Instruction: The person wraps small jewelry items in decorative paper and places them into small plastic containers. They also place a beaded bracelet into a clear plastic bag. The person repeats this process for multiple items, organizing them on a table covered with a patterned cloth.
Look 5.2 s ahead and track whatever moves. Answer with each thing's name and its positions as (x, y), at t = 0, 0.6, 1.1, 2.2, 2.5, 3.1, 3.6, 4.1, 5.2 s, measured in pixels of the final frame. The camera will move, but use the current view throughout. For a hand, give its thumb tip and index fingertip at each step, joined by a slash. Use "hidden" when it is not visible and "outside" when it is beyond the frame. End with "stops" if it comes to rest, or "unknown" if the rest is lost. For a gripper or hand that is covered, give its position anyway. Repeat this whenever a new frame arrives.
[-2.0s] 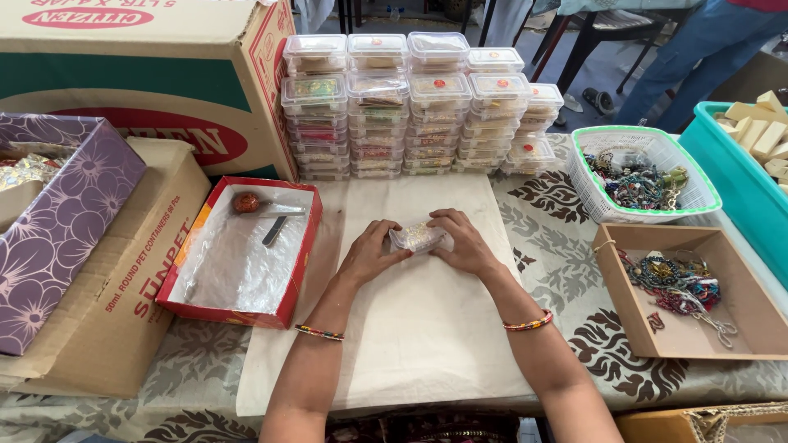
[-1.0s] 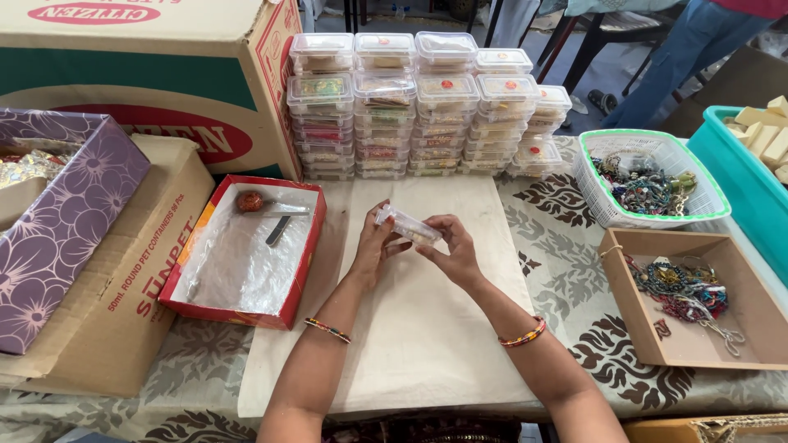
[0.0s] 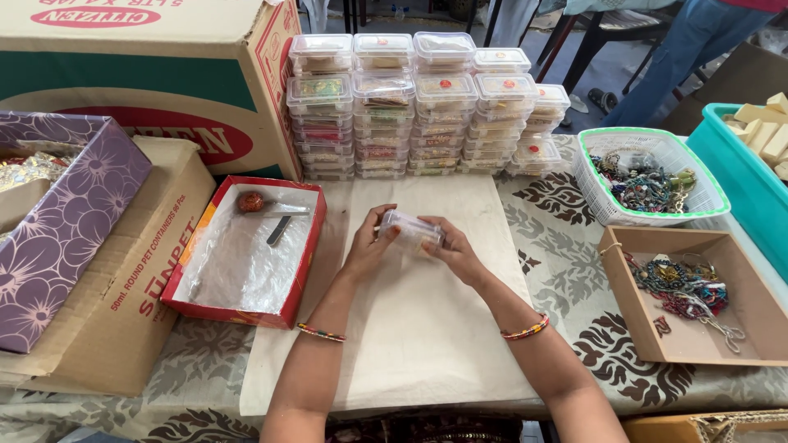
small clear lidded plastic container: (411, 231) (420, 244) (564, 159) (537, 138) stops
dark beaded bracelet: hidden hidden hidden hidden hidden (686, 185) (404, 230) stops
left hand: (398, 227)/(393, 207) (409, 241)/(402, 230) (413, 253)/(408, 232) (412, 254)/(409, 243) (409, 254)/(408, 246) (411, 252)/(409, 245) (405, 224)/(407, 230) (398, 226)/(404, 212) (396, 209)/(406, 223)
right hand: (423, 243)/(420, 220) (433, 235)/(427, 219) (574, 178)/(579, 162) (628, 219)/(635, 211) (659, 285)/(664, 277) (696, 169)/(688, 173) (413, 221)/(412, 215) (408, 235)/(412, 223) (415, 222)/(412, 215)

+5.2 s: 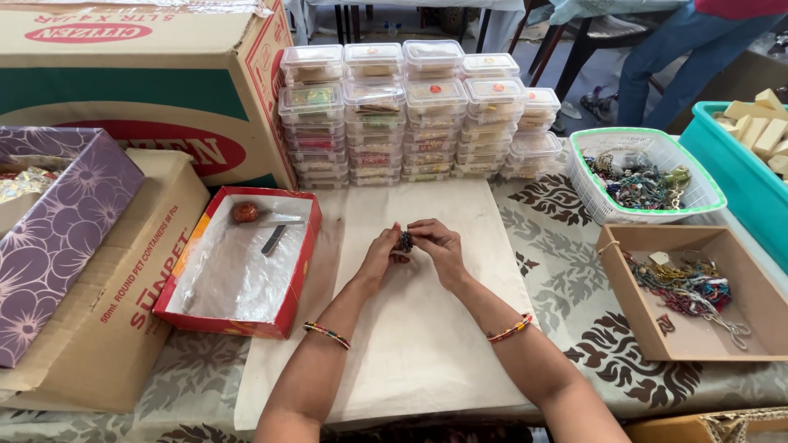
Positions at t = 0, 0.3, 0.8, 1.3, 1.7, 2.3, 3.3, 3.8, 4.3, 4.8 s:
dark beaded bracelet: (404, 242) (405, 241) (402, 234) (395, 231) (418, 244) (411, 246) (413, 251) (403, 225) (426, 237) (404, 242)
left hand: (396, 225)/(406, 239) (401, 229)/(410, 241) (398, 226)/(410, 223) (398, 228)/(402, 225) (397, 231)/(395, 225) (403, 235)/(406, 235) (410, 238)/(412, 253) (395, 223)/(398, 208) (406, 239)/(411, 242) (402, 247)/(407, 237)
right hand: (416, 237)/(412, 230) (414, 237)/(409, 230) (416, 245)/(416, 235) (409, 243)/(413, 236) (417, 234)/(414, 231) (416, 240)/(411, 234) (425, 230)/(435, 226) (411, 241)/(421, 237) (433, 231)/(438, 225) (410, 246)/(406, 237)

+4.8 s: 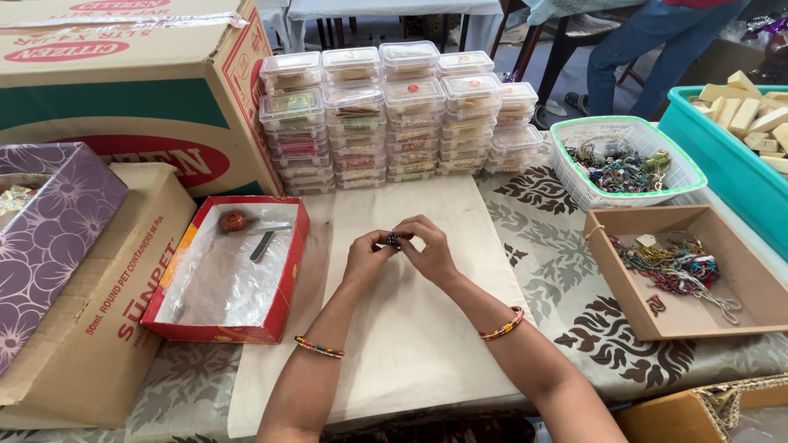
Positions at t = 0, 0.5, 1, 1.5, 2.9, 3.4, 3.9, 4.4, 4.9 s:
dark beaded bracelet: (393, 239) (388, 237) (398, 248) (394, 250) (402, 232) (401, 236) (372, 242) (373, 238) (404, 236)
clear plastic bag: hidden hidden hidden (210, 278) (372, 226) (353, 218) (367, 225) (368, 226) (404, 206)
left hand: (392, 244)/(396, 235) (385, 236)/(388, 238) (236, 236)/(223, 230) (206, 248)/(211, 243) (389, 253)/(386, 246) (366, 243)/(377, 236) (366, 250)/(381, 235) (363, 239)/(379, 223) (376, 231)/(338, 204)
right hand: (398, 241)/(393, 233) (401, 238)/(405, 233) (403, 247)/(407, 243) (399, 248)/(404, 246) (409, 230)/(418, 230) (402, 239)/(403, 235) (383, 250)/(381, 250) (378, 255)/(372, 246) (408, 197)/(416, 198)

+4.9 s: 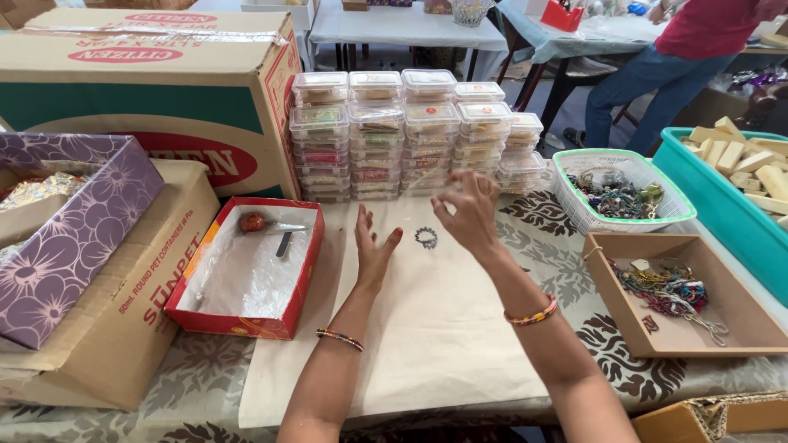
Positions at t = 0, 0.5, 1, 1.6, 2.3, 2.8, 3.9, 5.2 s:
dark beaded bracelet: (426, 237) (407, 245) (414, 249) (419, 248) (414, 255) stops
clear plastic bag: (428, 209) (426, 219) (434, 227) (434, 216) (437, 231) (439, 238) (438, 248) (440, 251)
left hand: (402, 230)/(366, 204) (397, 228)/(409, 229) (397, 226)/(402, 222) (419, 244)/(422, 242) (411, 243)/(417, 243) (410, 246)/(415, 244) (411, 245)/(414, 244) (413, 252)/(409, 242)
right hand: (433, 201)/(439, 203) (440, 209)/(443, 207) (455, 238)/(452, 234) (451, 217)/(453, 210) (466, 233)/(464, 229) (464, 235)/(463, 231) (462, 240)/(458, 235) (466, 235)/(468, 230)

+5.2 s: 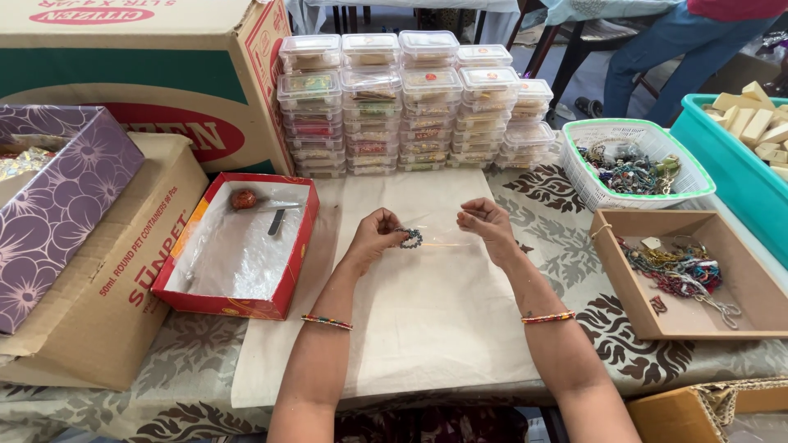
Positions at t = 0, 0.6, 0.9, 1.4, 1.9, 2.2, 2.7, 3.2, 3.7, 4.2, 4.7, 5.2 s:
dark beaded bracelet: (410, 237) (410, 241) (406, 233) (425, 229) (430, 250) (428, 251) (420, 230) (423, 244) (421, 244) (423, 232) stops
clear plastic bag: (435, 231) (434, 232) (432, 229) (453, 206) (429, 243) (427, 238) (422, 224) (423, 233) (421, 240) (420, 228) (422, 230) (426, 225)
left hand: (406, 233)/(402, 222) (404, 229)/(407, 228) (396, 223)/(405, 225) (429, 234)/(419, 216) (423, 233)/(423, 233) (419, 234)/(420, 232) (406, 229)/(414, 231) (419, 232)/(420, 228) (410, 230)/(411, 231) (418, 237)/(409, 217) (425, 241)/(417, 213) (419, 230)/(421, 218)
right hand: (462, 215)/(464, 210) (458, 223)/(458, 217) (467, 217)/(463, 218) (443, 222)/(439, 215) (436, 232)/(434, 227) (434, 234)/(432, 229) (430, 240)/(428, 232) (433, 232)/(429, 229) (438, 228)/(426, 230) (428, 241)/(431, 215) (432, 233)/(429, 225) (439, 220)/(433, 216)

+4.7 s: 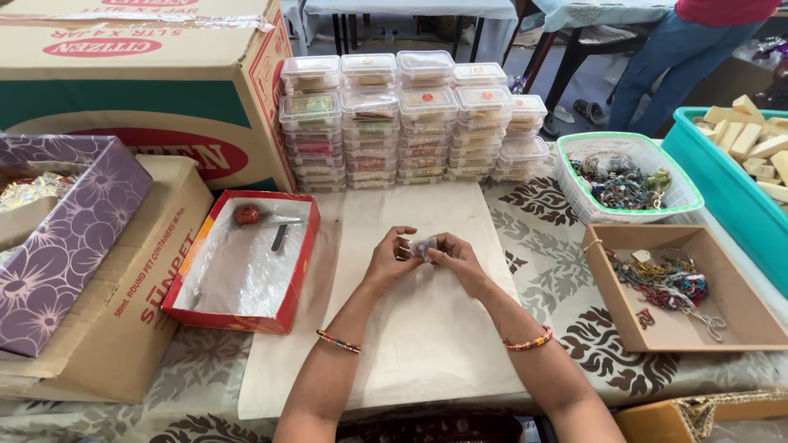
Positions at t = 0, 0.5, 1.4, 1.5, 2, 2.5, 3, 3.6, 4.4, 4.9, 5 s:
dark beaded bracelet: (421, 250) (425, 245) (427, 246) (429, 248) (431, 249) (432, 248) (431, 248) (458, 229) (453, 205) (409, 235) hidden
clear plastic bag: (421, 249) (425, 243) (427, 246) (429, 248) (431, 249) (432, 248) (431, 248) (458, 229) (453, 205) (409, 235) (412, 236)
gold patterned paper pouch: (32, 191) (32, 191) (32, 191) (32, 191) (32, 191) outside (51, 75) (378, 228) (391, 220) stops
left hand: (424, 260)/(416, 232) (418, 249)/(420, 236) outside outside outside outside outside (438, 244)/(430, 220) (408, 244)/(408, 240) (401, 251)/(403, 221) (405, 253)/(409, 218)
right hand: (431, 252)/(427, 243) (437, 239)/(431, 235) (426, 250)/(425, 247) (426, 250)/(425, 247) (427, 252)/(426, 249) (428, 251)/(427, 249) (429, 250)/(428, 248) (455, 230)/(457, 228) (447, 207)/(451, 205) (420, 249)/(417, 243) (423, 246)/(419, 242)

